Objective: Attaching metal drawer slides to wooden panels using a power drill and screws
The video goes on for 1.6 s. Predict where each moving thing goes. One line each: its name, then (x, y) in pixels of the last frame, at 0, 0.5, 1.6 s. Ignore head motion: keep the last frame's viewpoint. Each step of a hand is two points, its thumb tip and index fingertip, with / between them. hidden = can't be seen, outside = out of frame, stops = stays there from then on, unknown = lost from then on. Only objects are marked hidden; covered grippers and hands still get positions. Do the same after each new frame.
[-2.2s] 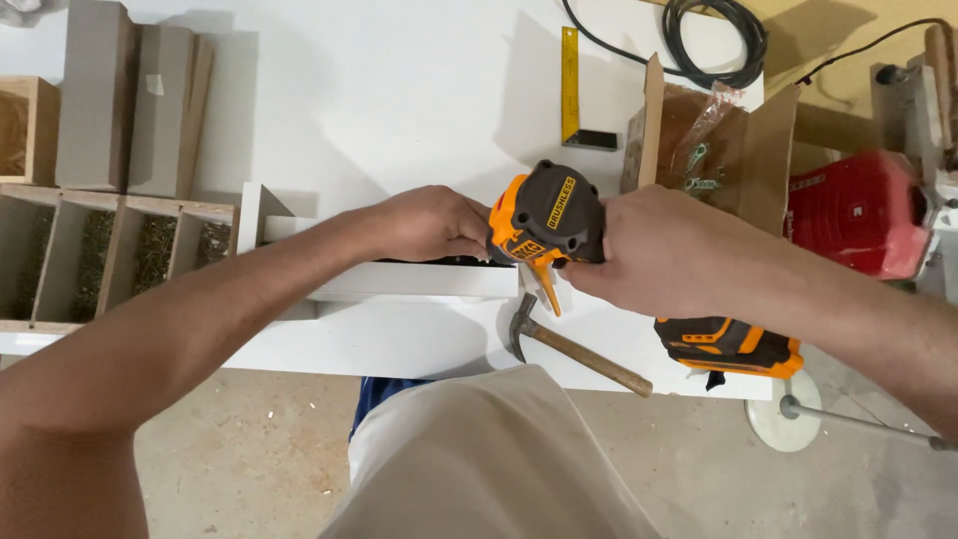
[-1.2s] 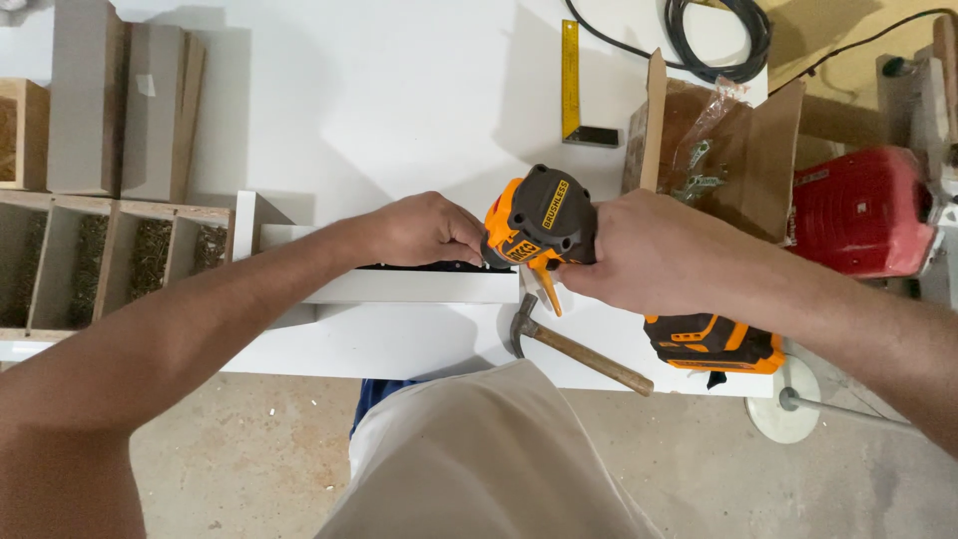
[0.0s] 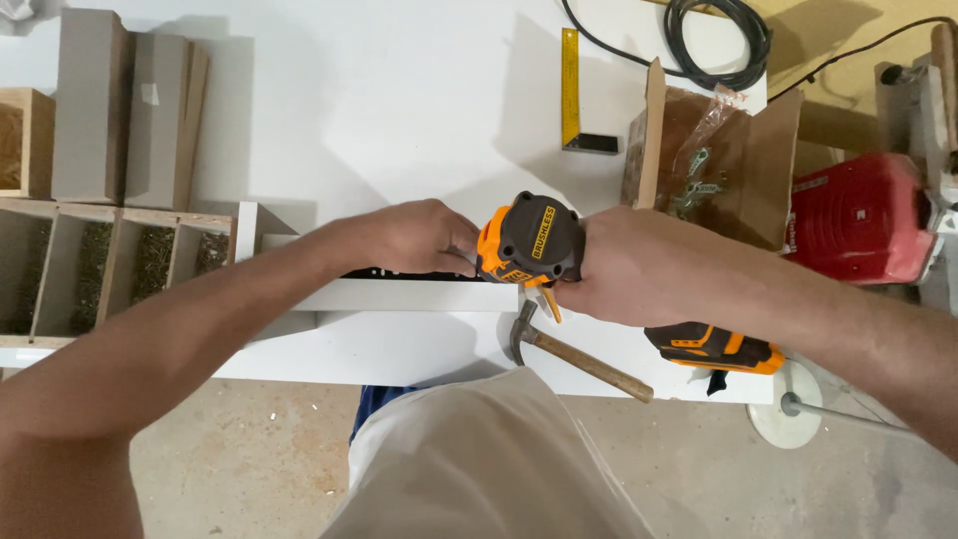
black metal drawer slide: (404, 275) hidden (295, 264)
left hand: (473, 275)/(493, 260) (533, 303)/(517, 224) (533, 304)/(519, 229)
right hand: (546, 279)/(600, 294) (564, 279)/(602, 287) (565, 273)/(603, 276)

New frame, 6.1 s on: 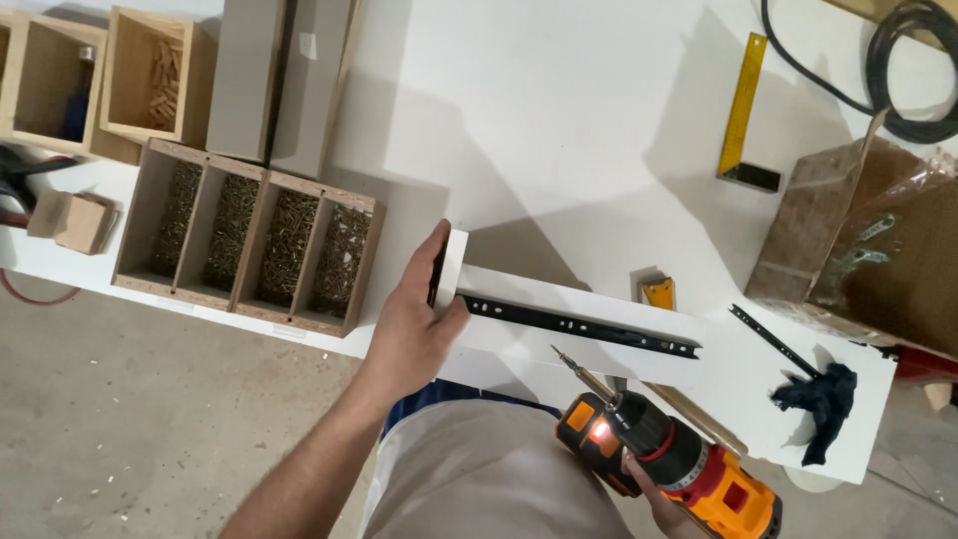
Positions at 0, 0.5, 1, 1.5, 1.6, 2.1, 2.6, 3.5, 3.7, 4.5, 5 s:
orange and black cordless drill: (696, 476) (691, 471) (687, 468) (704, 422) (699, 409) (632, 327) (561, 303) (558, 298) (559, 296) (578, 310) (564, 317)
white wooden drawer: (561, 326) (566, 326) (568, 336) (566, 470) stops
small metal screw: (557, 352) (549, 350) (543, 349) (516, 332) (521, 352) (502, 334) hidden hidden hidden hidden hidden
left hand: (459, 303)/(443, 226) (457, 303)/(445, 225) (457, 303)/(445, 227) (505, 377)/(517, 348) (511, 371)/(520, 361) (497, 323)/(505, 311) (483, 313)/(481, 308) (483, 309)/(481, 300) (485, 309)/(482, 302) (570, 389)/(561, 269) (563, 407)/(548, 278)

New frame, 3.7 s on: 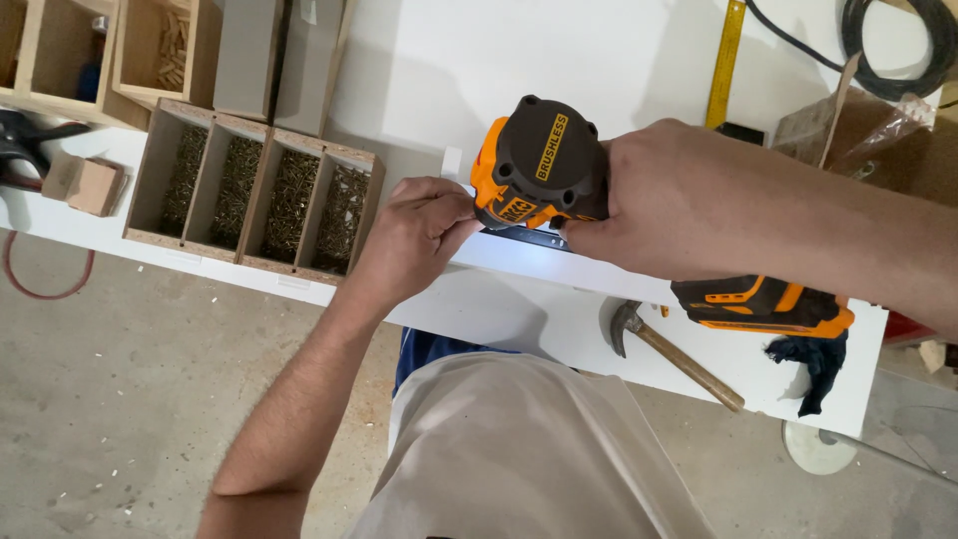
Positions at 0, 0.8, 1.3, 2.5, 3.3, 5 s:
orange and black cordless drill: (542, 165) (561, 178) (549, 191) (546, 204) (552, 219) (857, 339)
white wooden drawer: (531, 256) (531, 256) (531, 256) (512, 243) (473, 234) (580, 261)
left hand: (478, 221)/(475, 213) (554, 246)/(544, 142) (548, 263)/(533, 155) (449, 223)/(445, 150) (447, 226)/(448, 152) (450, 232)/(445, 158)
right hand: (572, 228)/(614, 227) (594, 227)/(630, 235) (591, 232)/(599, 217) (600, 222)/(619, 224) (606, 218)/(598, 225) (799, 321)/(816, 311)

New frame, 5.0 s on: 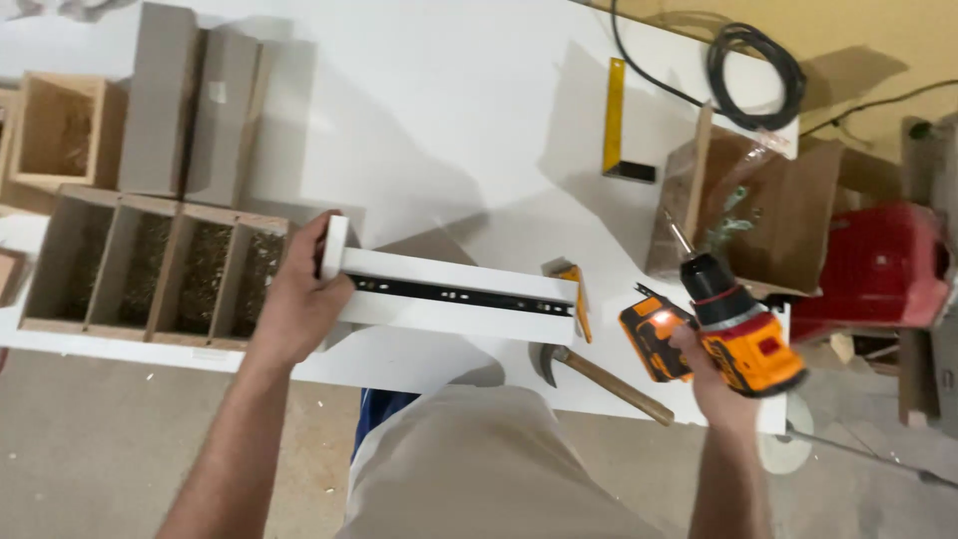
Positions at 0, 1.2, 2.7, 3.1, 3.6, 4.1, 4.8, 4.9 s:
orange and black cordless drill: (730, 337) (690, 330) stops
black metal drawer slide: (647, 292) (647, 292) (647, 292) (647, 292) (647, 292) (647, 292) (711, 318) (705, 316)
left hand: (339, 281)/(332, 213) (321, 231)/(341, 223) (327, 221)/(381, 223) (327, 220)/(378, 222) (308, 245)/(339, 230) (365, 364)/(371, 378) (543, 387)/(539, 388) (554, 390)/(549, 390)
right hand: (681, 326)/(694, 315) (555, 291)/(536, 302) (555, 272)/(538, 251) (537, 277)/(527, 257) (566, 306)/(563, 293) (730, 340)/(759, 330) (746, 346)/(750, 343) (749, 350)/(751, 346)

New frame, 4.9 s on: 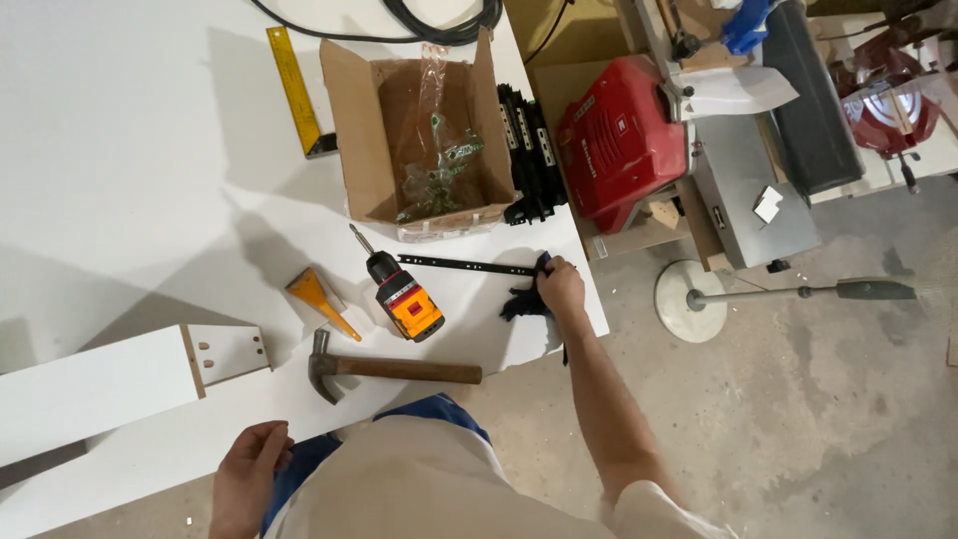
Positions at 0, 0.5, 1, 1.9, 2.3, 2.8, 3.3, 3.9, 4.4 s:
white wooden drawer: (93, 395) (93, 395) (93, 395) (93, 395) (102, 389) (113, 385) (111, 395) (102, 407) (118, 409)
black metal drawer slide: (470, 265) (468, 265) (482, 260) (61, 390) outside (73, 395) (60, 402) (54, 415) (57, 419)
left hand: (281, 431)/(288, 429) (313, 414)/(319, 417) (311, 422)/(315, 423) outside outside outside outside outside outside
right hand: (543, 275)/(548, 268) (563, 285)/(556, 279) (550, 265)/(549, 266) outside outside (199, 325)/(190, 321) (207, 346)/(224, 345) (204, 364)/(224, 350) (214, 363)/(233, 349)

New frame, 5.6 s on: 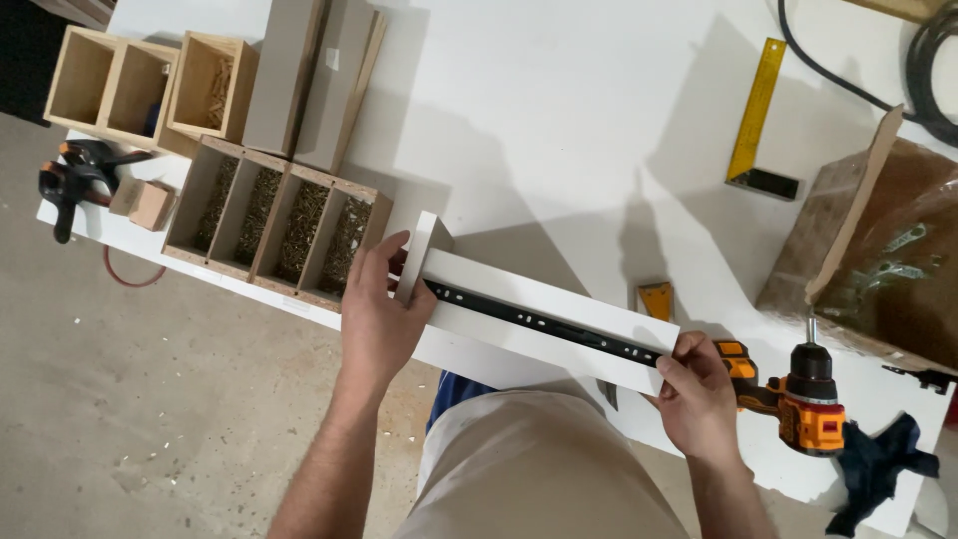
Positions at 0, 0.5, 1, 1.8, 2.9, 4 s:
white wooden drawer: (539, 319) (537, 316) (537, 316) (535, 317) (522, 305) (522, 305)
left hand: (415, 287)/(404, 238) (414, 286)/(405, 231) (415, 285)/(408, 232) (417, 287)/(405, 234) (217, 211)/(229, 212) (563, 479)/(567, 467)
right hand: (662, 361)/(681, 360) (658, 359)/(678, 360) (658, 359)/(678, 358) (659, 359)/(676, 359) (592, 391)/(585, 417) (750, 382)/(774, 374)

